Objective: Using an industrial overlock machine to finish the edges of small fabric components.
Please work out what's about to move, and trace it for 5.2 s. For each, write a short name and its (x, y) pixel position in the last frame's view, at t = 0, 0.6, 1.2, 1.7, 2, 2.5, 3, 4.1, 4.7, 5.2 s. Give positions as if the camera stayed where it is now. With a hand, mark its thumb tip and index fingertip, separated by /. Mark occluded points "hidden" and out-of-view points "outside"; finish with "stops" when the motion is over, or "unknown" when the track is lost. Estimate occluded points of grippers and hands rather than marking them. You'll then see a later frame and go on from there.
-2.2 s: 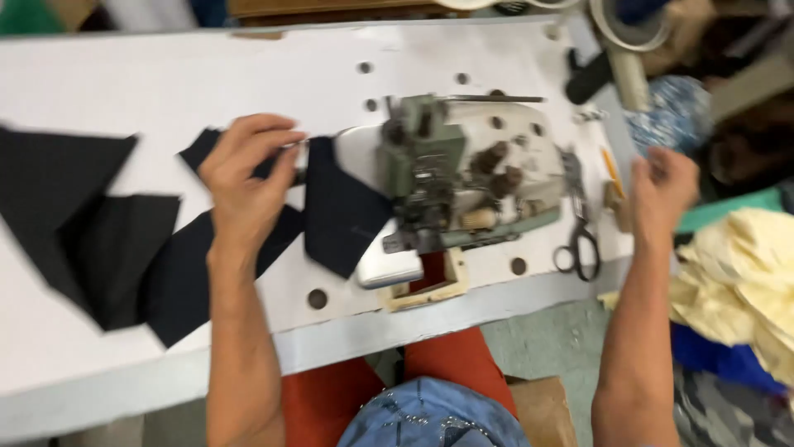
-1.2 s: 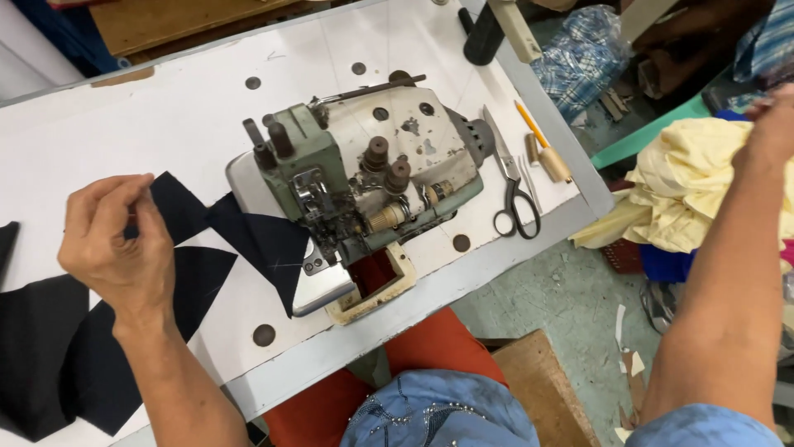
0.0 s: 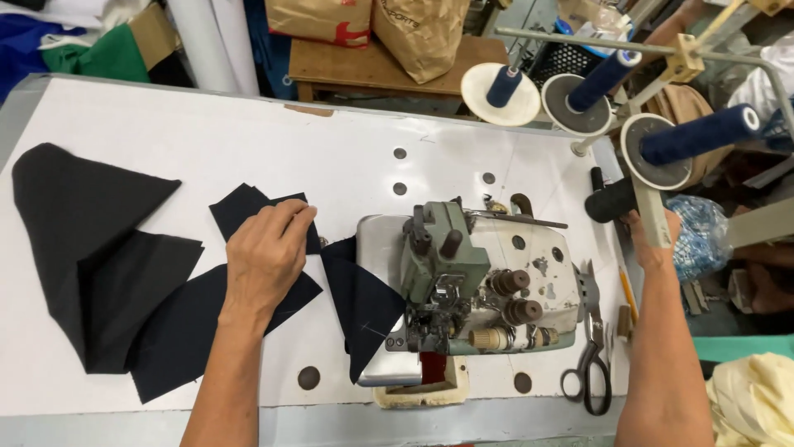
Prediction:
navy curved pocket piece: (201, 325) (201, 325) (201, 325) (201, 325) (243, 358) (235, 418) (375, 430) (387, 398) (386, 393) (386, 402)
left hand: (278, 213)/(306, 213) (303, 220)/(313, 226) (225, 233)/(227, 233) (261, 390)/(250, 396) (183, 370)/(141, 381) (211, 402)/(196, 408) (347, 400)/(371, 385) (389, 394)/(404, 370) (393, 382)/(403, 363) (393, 385)/(405, 366)
right hand: (627, 214)/(636, 219) (564, 222)/(567, 214) unknown

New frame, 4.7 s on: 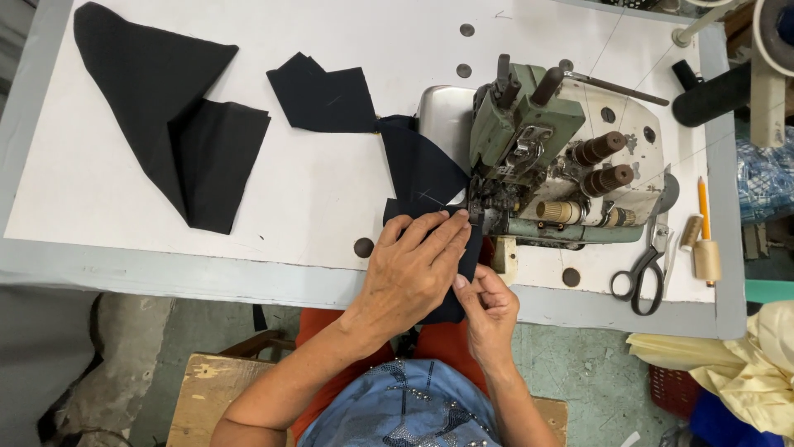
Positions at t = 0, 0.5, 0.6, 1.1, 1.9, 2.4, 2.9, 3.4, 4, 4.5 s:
navy curved pocket piece: (444, 255) (448, 269) (451, 268) (440, 242) (425, 231) (434, 208) (426, 196) (428, 184) (441, 180) (441, 181)
left hand: (455, 242)/(466, 225) (453, 246)/(468, 228) (455, 250)/(469, 234) (460, 260)/(474, 246) (472, 260)/(478, 248) (479, 263)/(478, 248) (458, 263)/(474, 247) (457, 255)/(474, 248) (457, 250)/(472, 245) (457, 248)/(470, 244)
right hand: (458, 280)/(454, 269) (442, 295)/(433, 289) (441, 299)/(432, 301) (439, 314)/(441, 337) (450, 307)/(451, 329) (448, 306)/(438, 318) (437, 297)/(443, 308) (431, 285)/(431, 283) (426, 279)/(421, 282) (445, 271)/(434, 273)

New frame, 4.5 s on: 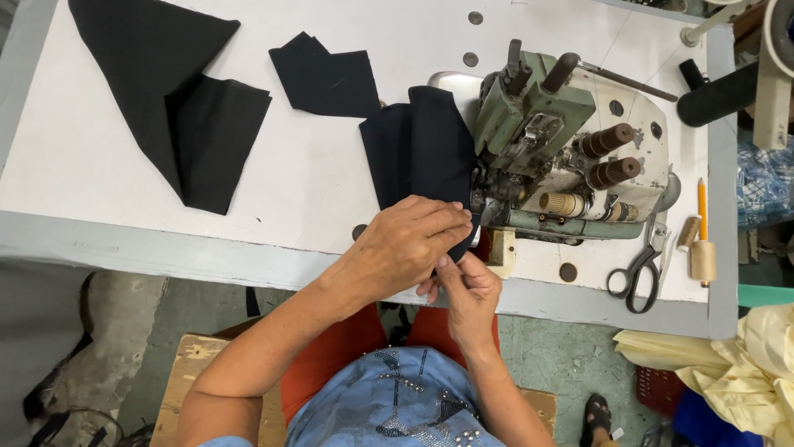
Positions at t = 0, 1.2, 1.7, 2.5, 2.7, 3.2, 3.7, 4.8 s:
navy curved pocket piece: (442, 155) (430, 151) (426, 145) (427, 151) (426, 151) (427, 151) (427, 145) (423, 140)
left hand: (454, 233)/(466, 229) (447, 213)/(460, 216) (436, 207)/(458, 216) (439, 220)/(454, 222) (440, 222)/(453, 223) (443, 220)/(454, 221) (450, 211)/(461, 211) (445, 206)/(461, 211)
right hand: (440, 257)/(429, 259) (499, 254)/(501, 241) (448, 258)/(461, 229) (446, 261)/(460, 231) (446, 260)/(462, 230) (452, 257)/(464, 229) (461, 247)/(474, 217) (454, 252)/(474, 220)

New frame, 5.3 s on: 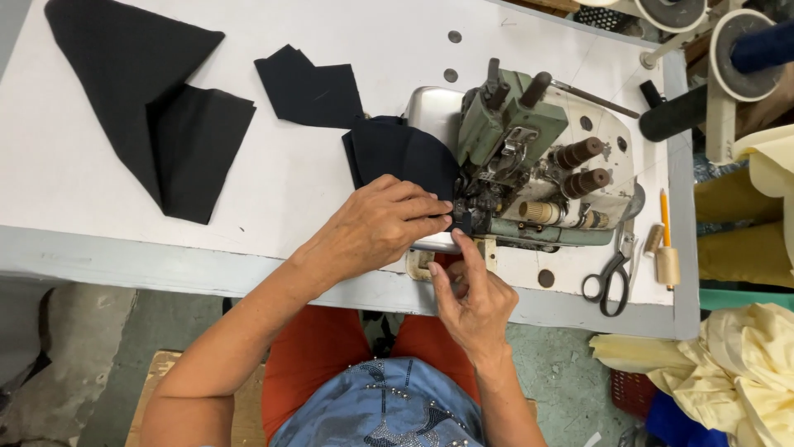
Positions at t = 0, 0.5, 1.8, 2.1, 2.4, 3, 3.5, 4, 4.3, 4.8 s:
tapered navy fabric strip: (309, 91) (309, 91) (309, 91) (328, 95) (308, 115) (262, 173) (259, 165) (249, 184) (236, 181) (260, 207)
left hand: (430, 220)/(445, 226) (432, 208)/(446, 215) (454, 360)/(462, 368) (309, 89)/(297, 62) (291, 118)/(271, 112) (263, 137)/(258, 127) (216, 155)/(201, 132) (202, 148)/(179, 129) (266, 222)/(282, 230) (294, 256)/(314, 271)
right hand: (436, 265)/(457, 232) (438, 259)/(459, 229) (505, 278)/(500, 267) (497, 276)/(490, 274) (494, 276)/(489, 273) (494, 271)/(492, 264) stops

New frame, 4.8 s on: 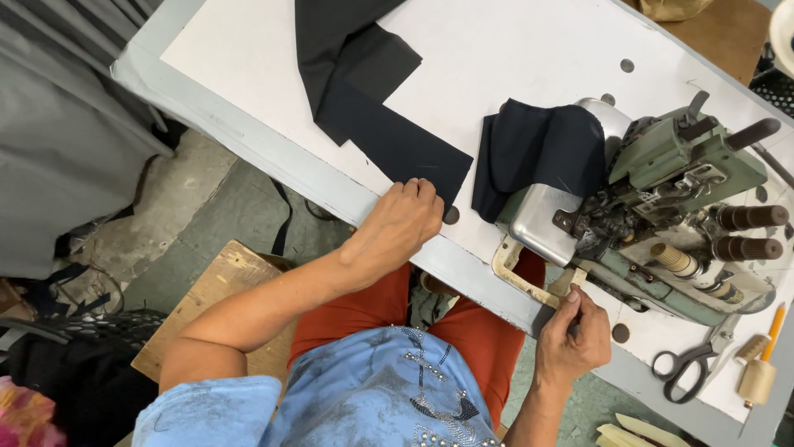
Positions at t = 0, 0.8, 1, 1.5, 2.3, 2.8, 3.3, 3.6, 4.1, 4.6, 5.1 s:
tapered navy fabric strip: (397, 145) (401, 142) (400, 141) (399, 145) (412, 152) (394, 154) stops
left hand: (404, 201)/(415, 222) (402, 194)/(418, 198) (407, 198)/(417, 203) (413, 195)/(420, 218) (355, 165)/(375, 171) (362, 144)/(362, 137) (375, 149)/(369, 132) (375, 147)/(367, 128) (376, 145)/(371, 126) (375, 145)/(375, 130) (379, 149)/(375, 123)

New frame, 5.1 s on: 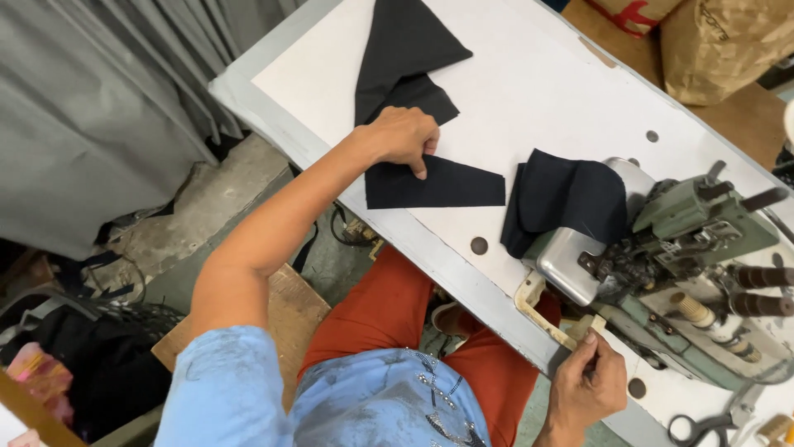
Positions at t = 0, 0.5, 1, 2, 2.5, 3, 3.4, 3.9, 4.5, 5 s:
tapered navy fabric strip: (429, 186) (434, 183) (433, 183) (431, 182) (432, 182) (433, 182) (433, 181) (450, 151) (451, 230) (441, 226)
tapered navy fabric strip: hidden hidden hidden hidden hidden hidden hidden (426, 170) (442, 153) (442, 153)
left hand: (419, 179)/(420, 156) (422, 177)/(427, 152) (422, 177)/(431, 153) (419, 177)/(430, 152) (421, 177)/(429, 152) (422, 177)/(430, 152) (421, 176)/(427, 152) (435, 122)/(439, 126) (404, 217)/(414, 240) (409, 218)/(417, 215)
right hand: (597, 336)/(591, 335) (598, 335)/(592, 336) (594, 334)/(591, 336) (593, 333)/(590, 334) (594, 332)/(589, 334) (593, 332)/(589, 335) (591, 331)/(588, 336) (591, 335)/(587, 339) (479, 314)/(492, 296) (444, 298)/(456, 278)

